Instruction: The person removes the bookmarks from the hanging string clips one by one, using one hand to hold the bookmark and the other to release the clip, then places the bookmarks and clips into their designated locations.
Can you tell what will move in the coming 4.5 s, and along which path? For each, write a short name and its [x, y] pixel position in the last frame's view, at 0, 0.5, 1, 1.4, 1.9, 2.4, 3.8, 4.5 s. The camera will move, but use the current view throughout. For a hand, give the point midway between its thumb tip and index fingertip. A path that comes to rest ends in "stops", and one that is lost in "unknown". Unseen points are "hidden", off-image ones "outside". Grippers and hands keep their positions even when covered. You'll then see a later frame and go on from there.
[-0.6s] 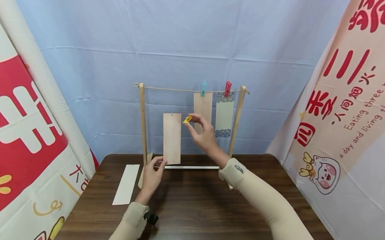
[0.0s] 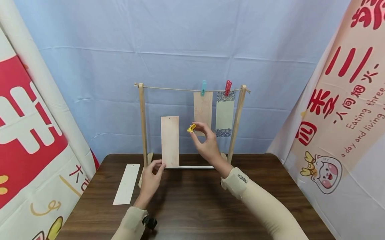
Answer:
pale pink bookmark: [170, 142] [170, 146] [167, 150] [164, 154] [158, 158] [151, 162] [125, 172] [123, 178]
yellow clothespin: [191, 129] [198, 137] [205, 143] [210, 147] [219, 152] [227, 156] [246, 172] [245, 178]
left hand: [170, 163] [170, 167] [167, 172] [163, 176] [158, 180] [150, 183] [124, 193] [118, 196]
right hand: [196, 129] [202, 137] [209, 143] [214, 147] [224, 151] [233, 156] [250, 172] [250, 178]

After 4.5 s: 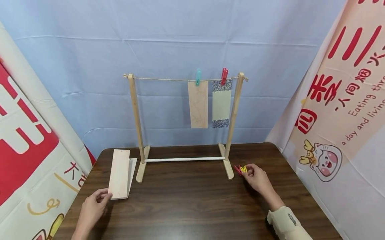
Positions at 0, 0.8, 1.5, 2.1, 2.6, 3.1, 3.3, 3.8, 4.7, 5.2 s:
pale pink bookmark: [119, 174] [121, 179] [122, 181] stops
yellow clothespin: [244, 170] [241, 176] [241, 178] [242, 182] stops
left hand: [115, 191] [117, 195] [117, 196] [116, 197] [116, 198] [117, 198] [117, 198] [117, 196] [132, 181] [139, 174]
right hand: [249, 169] [247, 176] [246, 177] [245, 172] [242, 167] [237, 163] [235, 161] [231, 156] [225, 147] [223, 142]

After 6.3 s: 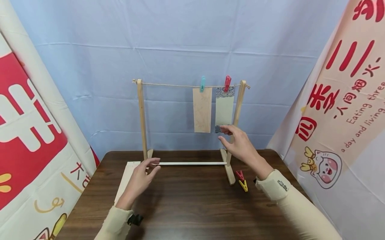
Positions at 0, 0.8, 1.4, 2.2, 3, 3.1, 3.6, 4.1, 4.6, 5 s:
left hand: [165, 163] [177, 156] [184, 151] [191, 141] [194, 136] [195, 135] [200, 132] [201, 131] [201, 133] [202, 135]
right hand: [223, 133] [220, 123] [217, 115] [214, 105] [212, 95] [213, 94] [213, 89] [210, 85] [210, 80] [208, 80]

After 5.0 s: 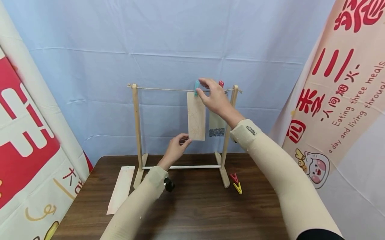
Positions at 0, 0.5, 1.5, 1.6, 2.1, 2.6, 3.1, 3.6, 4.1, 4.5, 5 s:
beige bookmark: [197, 117] [196, 118] [194, 121] [194, 121] [194, 119] [194, 119] [193, 122] [190, 125] [186, 129] [183, 132] [180, 135]
light blue clothespin: [197, 88] [197, 90] [196, 93] [196, 93] [196, 93] [197, 93] [197, 90] [195, 89] [197, 88] [198, 91] [198, 98]
left hand: [197, 138] [196, 141] [194, 143] [194, 143] [194, 142] [193, 142] [193, 144] [189, 147] [186, 152] [184, 154] [181, 157]
right hand: [202, 85] [201, 85] [201, 87] [201, 88] [201, 90] [203, 91] [203, 88] [202, 88] [204, 88] [205, 91] [205, 97]

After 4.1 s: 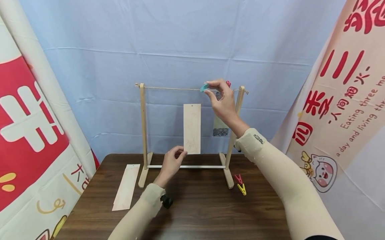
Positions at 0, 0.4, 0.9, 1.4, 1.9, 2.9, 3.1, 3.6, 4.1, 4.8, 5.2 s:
beige bookmark: [192, 129] [189, 131] [186, 134] [183, 138] [181, 140] [177, 146] [175, 148] [172, 152] [169, 155] [158, 159] [153, 161]
light blue clothespin: [204, 88] [205, 91] [205, 98] [207, 108] [211, 118] [215, 134] [216, 137] [222, 145] [227, 150] [234, 155] [236, 157]
left hand: [191, 151] [189, 153] [186, 157] [183, 159] [181, 162] [177, 168] [176, 169] [172, 173] [169, 176] [158, 180] [152, 184]
right hand: [211, 88] [212, 91] [212, 97] [213, 108] [216, 117] [218, 135] [220, 137] [226, 145] [232, 149] [239, 154] [241, 157]

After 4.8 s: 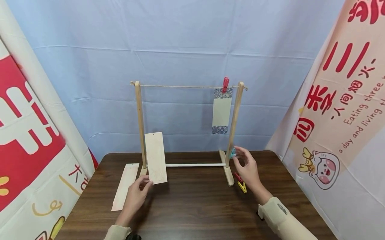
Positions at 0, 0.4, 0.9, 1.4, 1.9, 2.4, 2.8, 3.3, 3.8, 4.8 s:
beige bookmark: [156, 158] [151, 161] [143, 165] [135, 168] [128, 168] [123, 171] [121, 176] [121, 181] [123, 184] [124, 188]
light blue clothespin: [233, 153] [236, 156] [238, 159] [242, 162] [245, 164] [245, 165] [248, 167] [246, 172] stops
left hand: [157, 180] [151, 184] [143, 187] [134, 190] [127, 191] [121, 192] [118, 196] [117, 200] [118, 202] [118, 206]
right hand: [238, 152] [241, 155] [244, 158] [247, 160] [250, 162] [251, 165] [252, 166] [251, 171] stops

